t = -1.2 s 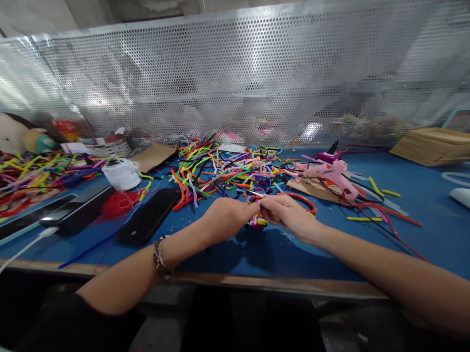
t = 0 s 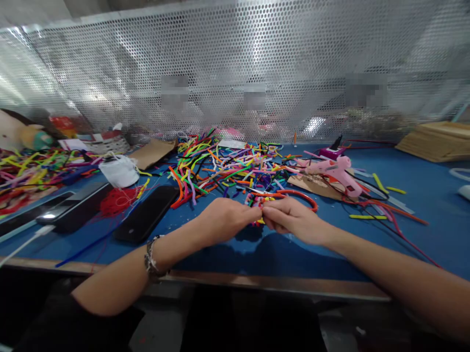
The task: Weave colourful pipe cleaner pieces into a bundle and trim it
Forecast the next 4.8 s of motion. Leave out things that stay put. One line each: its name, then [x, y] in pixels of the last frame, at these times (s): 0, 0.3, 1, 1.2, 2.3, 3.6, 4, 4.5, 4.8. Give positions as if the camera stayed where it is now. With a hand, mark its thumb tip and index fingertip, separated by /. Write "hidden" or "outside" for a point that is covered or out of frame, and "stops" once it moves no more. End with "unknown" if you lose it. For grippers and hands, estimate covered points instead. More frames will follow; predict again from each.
dark blue pipe cleaner: hidden [264, 211] [264, 216] [259, 205] [260, 206] [258, 207] [255, 209] [256, 212] [253, 209]
left hand: [252, 215]/[249, 224] [259, 217]/[247, 232] [254, 212]/[248, 219] [257, 209]/[245, 223] [259, 209]/[248, 227] [259, 208]/[245, 223] [256, 209]/[247, 224] [255, 213]/[253, 225] [251, 211]/[249, 210]
right hand: [261, 211]/[272, 230] [267, 210]/[262, 212] [260, 210]/[276, 229] [261, 211]/[267, 219] [268, 210]/[260, 204] [260, 205]/[263, 219] [263, 212]/[267, 220] [268, 213]/[262, 211] [263, 212]/[258, 208]

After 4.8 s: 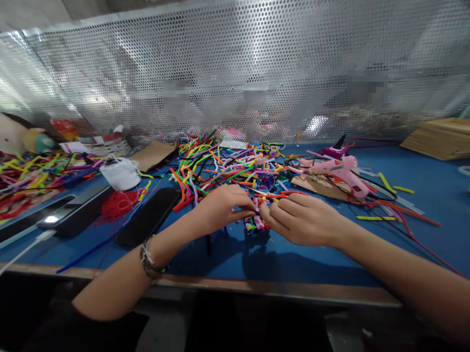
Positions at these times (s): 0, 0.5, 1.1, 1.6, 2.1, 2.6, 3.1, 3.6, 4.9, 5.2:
dark blue pipe cleaner: [258, 212] hidden hidden [258, 210] [262, 210] [263, 214] hidden hidden [272, 233] [255, 210]
left hand: [255, 214]/[253, 213] [257, 205]/[251, 206] [259, 216]/[256, 221] [256, 216]/[255, 216] [256, 209]/[255, 210] [263, 214]/[260, 231] [272, 229]/[260, 245] [262, 218]/[253, 223] [264, 231]/[259, 229] [255, 209]/[247, 212]
right hand: [268, 216]/[263, 211] [264, 213]/[268, 218] [266, 219]/[269, 227] [270, 218]/[261, 211] [262, 215]/[272, 233] [275, 214]/[267, 212] [274, 227]/[263, 218] [267, 221]/[277, 234] [274, 229]/[283, 248] [279, 198]/[274, 205]

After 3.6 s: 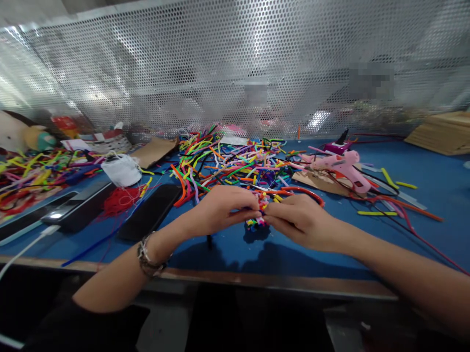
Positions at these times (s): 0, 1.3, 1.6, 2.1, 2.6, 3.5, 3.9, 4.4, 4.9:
dark blue pipe cleaner: hidden [272, 227] [255, 205] [247, 188] hidden hidden hidden hidden hidden
left hand: [262, 212]/[253, 218] [263, 225]/[259, 224] [255, 204]/[247, 207] [242, 192]/[245, 194] [250, 202]/[238, 208] [255, 228]/[262, 210] [256, 224]/[254, 213] [251, 219]/[252, 213] [248, 209]/[253, 205]
right hand: [267, 216]/[277, 229] [274, 223]/[282, 241] [279, 193]/[274, 200] [269, 175]/[274, 177] [281, 154]/[273, 151] [267, 154]/[262, 148] [269, 178]/[262, 179] [247, 156]/[248, 155] [245, 149]/[247, 145]

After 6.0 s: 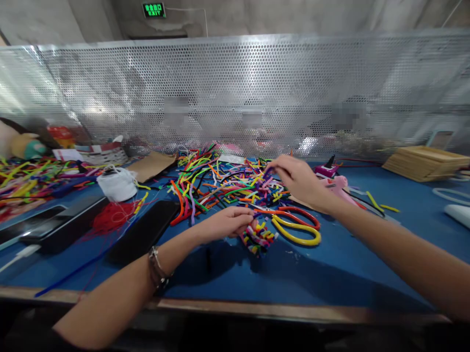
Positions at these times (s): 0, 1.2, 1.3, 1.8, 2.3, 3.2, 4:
dark blue pipe cleaner: [254, 214] [264, 231] [266, 235] [266, 242] [268, 241] hidden hidden
short purple pipe cleaner piece: [266, 175] [269, 232] [270, 235] [269, 243] [270, 242] hidden hidden
left hand: [252, 219]/[248, 231] [270, 233]/[258, 249] [270, 235]/[258, 252] [263, 244]/[258, 261] [275, 243]/[260, 261] [257, 232]/[247, 235] [252, 218]/[250, 232]
right hand: [276, 170]/[264, 174] [272, 234]/[261, 229] [274, 237]/[262, 231] [269, 239]/[268, 257] [275, 242]/[275, 252] [245, 192]/[238, 196] [267, 162]/[262, 160]

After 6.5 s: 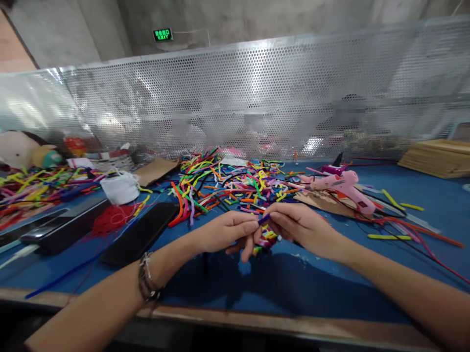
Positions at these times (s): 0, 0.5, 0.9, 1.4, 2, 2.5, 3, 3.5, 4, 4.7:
dark blue pipe cleaner: [262, 220] [259, 219] [261, 225] [265, 228] [264, 229] [267, 222] [264, 218] [261, 223] [267, 229] [260, 219]
left hand: [266, 227]/[258, 244] [262, 221]/[253, 239] [260, 223]/[252, 241] [256, 224]/[249, 239] [263, 227]/[254, 246] [265, 225]/[257, 247] [254, 219]/[246, 231] [262, 229]/[250, 246] [265, 232]/[255, 249] [269, 224]/[258, 246]
right hand: [268, 214]/[267, 228] [276, 220]/[265, 218] [277, 228]/[268, 231] [268, 223]/[282, 242] [267, 229]/[279, 248] [278, 222]/[272, 220] [265, 221]/[270, 233] [273, 226]/[273, 230] [266, 227]/[284, 245] [272, 218]/[263, 219]

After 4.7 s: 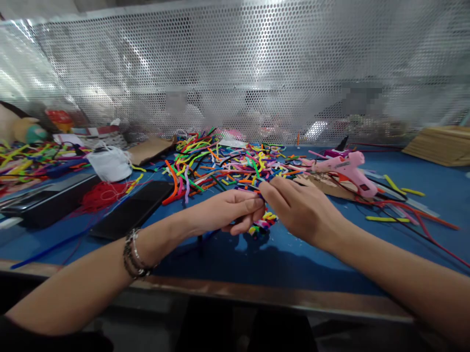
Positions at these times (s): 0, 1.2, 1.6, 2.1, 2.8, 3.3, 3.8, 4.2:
dark blue pipe cleaner: [259, 196] [262, 207] [263, 209] [263, 198] [259, 190] [250, 201] [262, 201] [275, 213]
left hand: [268, 201]/[256, 223] [260, 203]/[251, 219] [262, 205]/[251, 224] [259, 200]/[249, 217] [255, 195]/[244, 212] [259, 200]/[254, 218] [257, 204]/[246, 215] [262, 214]/[246, 219]
right hand: [272, 195]/[262, 197] [275, 202]/[273, 208] [269, 205]/[280, 220] [268, 203]/[265, 203] [268, 189]/[271, 207] [275, 201]/[260, 196] [274, 200]/[280, 213] [292, 213]/[308, 227]

